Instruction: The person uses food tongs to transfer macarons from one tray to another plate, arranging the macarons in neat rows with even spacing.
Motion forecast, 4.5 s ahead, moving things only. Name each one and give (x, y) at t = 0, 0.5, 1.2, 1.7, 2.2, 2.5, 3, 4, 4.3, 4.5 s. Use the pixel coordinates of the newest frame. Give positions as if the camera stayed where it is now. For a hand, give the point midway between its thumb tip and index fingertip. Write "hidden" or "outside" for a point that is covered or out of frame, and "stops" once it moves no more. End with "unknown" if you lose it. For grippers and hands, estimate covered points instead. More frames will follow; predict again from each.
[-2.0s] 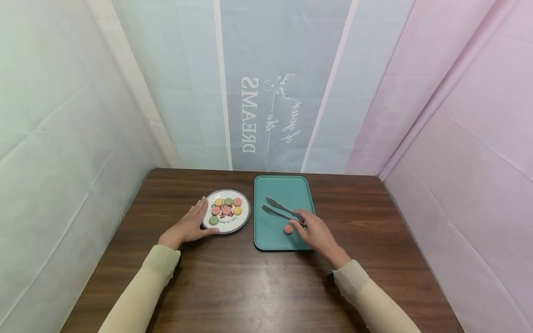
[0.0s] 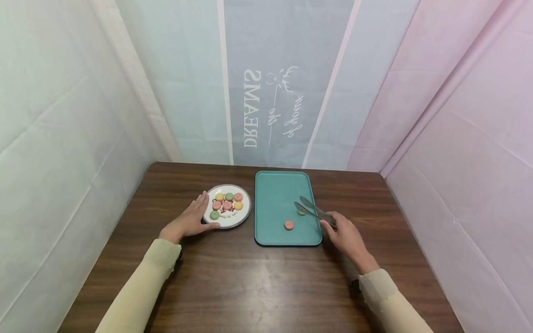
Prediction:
metal food tongs: (315, 212) (316, 213) (316, 213) (316, 213) (315, 213) (313, 212) (309, 211) (301, 211) (299, 211) (296, 210)
green macaron: (301, 212) (301, 212) (301, 212) (301, 212) (300, 210) (299, 209) (296, 209) (287, 208) (284, 208) (282, 208)
right hand: (328, 221) (330, 222) (329, 222) (329, 222) (328, 222) (326, 221) (323, 221) (314, 219) (311, 220) (309, 219)

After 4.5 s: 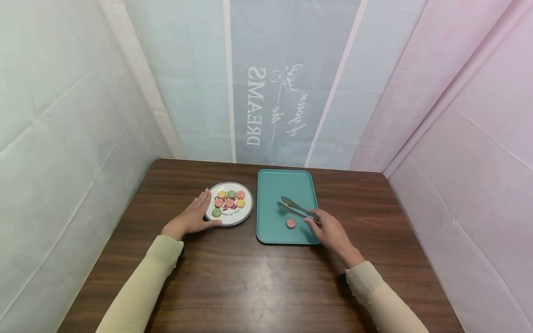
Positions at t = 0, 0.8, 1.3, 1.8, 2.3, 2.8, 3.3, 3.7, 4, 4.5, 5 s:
metal food tongs: (298, 209) (290, 211) (285, 211) (279, 210) (274, 208) (267, 206) (260, 207) (255, 208) (251, 209) (245, 211) (241, 212)
green macaron: (284, 207) (275, 209) (270, 210) (264, 209) (259, 207) (252, 207) (245, 207) (240, 208) (236, 209) (230, 211) (229, 213)
right hand: (311, 219) (302, 220) (298, 218) (292, 217) (286, 216) (279, 214) (272, 214) (266, 215) (261, 216) (256, 216) (253, 217)

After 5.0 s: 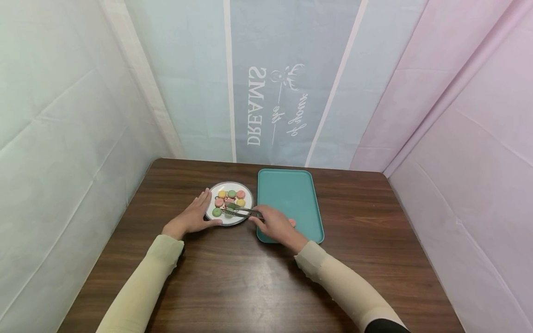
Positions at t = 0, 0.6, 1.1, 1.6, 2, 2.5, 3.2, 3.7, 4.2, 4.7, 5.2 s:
metal food tongs: (242, 212) (241, 211) (241, 212) (242, 210) (245, 210) (252, 208) (268, 206) (276, 206) (284, 208) (291, 211) (297, 216)
right hand: (253, 217) (253, 217) (252, 218) (252, 216) (255, 216) (264, 215) (280, 213) (288, 214) (296, 216) (304, 220) (311, 225)

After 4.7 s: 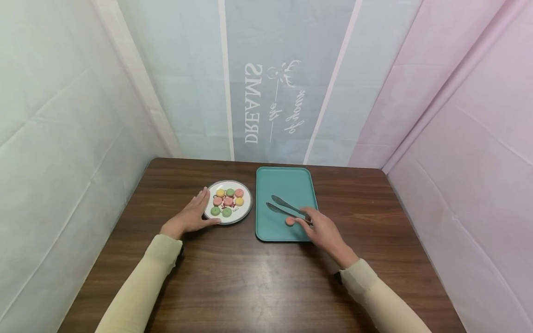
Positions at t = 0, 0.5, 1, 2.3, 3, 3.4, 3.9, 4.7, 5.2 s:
metal food tongs: (289, 209) (295, 213) (301, 218) (304, 222) (302, 219) (299, 218) (295, 217) (286, 213) (280, 213)
pink macaron: (290, 221) (290, 221) (290, 221) (290, 220) (288, 218) (286, 215) (281, 214) (273, 212) (267, 212)
right hand: (302, 217) (309, 223) (316, 226) (318, 232) (317, 229) (314, 228) (309, 225) (300, 223) (295, 222)

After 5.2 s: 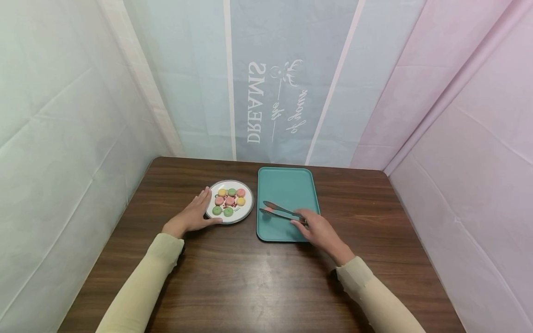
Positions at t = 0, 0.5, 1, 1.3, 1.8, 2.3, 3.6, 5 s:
metal food tongs: (281, 212) (275, 212) (270, 210) (265, 208) (258, 207) stops
pink macaron: (269, 211) (262, 210) (255, 209) (251, 208) (245, 208) (242, 207) stops
right hand: (296, 221) (289, 220) (283, 217) (279, 216) (271, 214) (268, 212) stops

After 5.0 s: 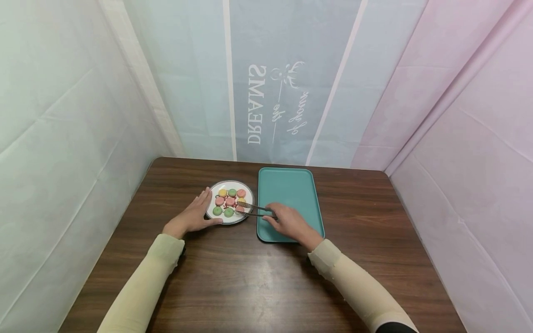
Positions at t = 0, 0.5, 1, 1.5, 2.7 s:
metal food tongs: (255, 210) (257, 207) (271, 203) (295, 199) (336, 201)
right hand: (267, 216) (270, 213) (284, 211) (308, 209) (350, 211)

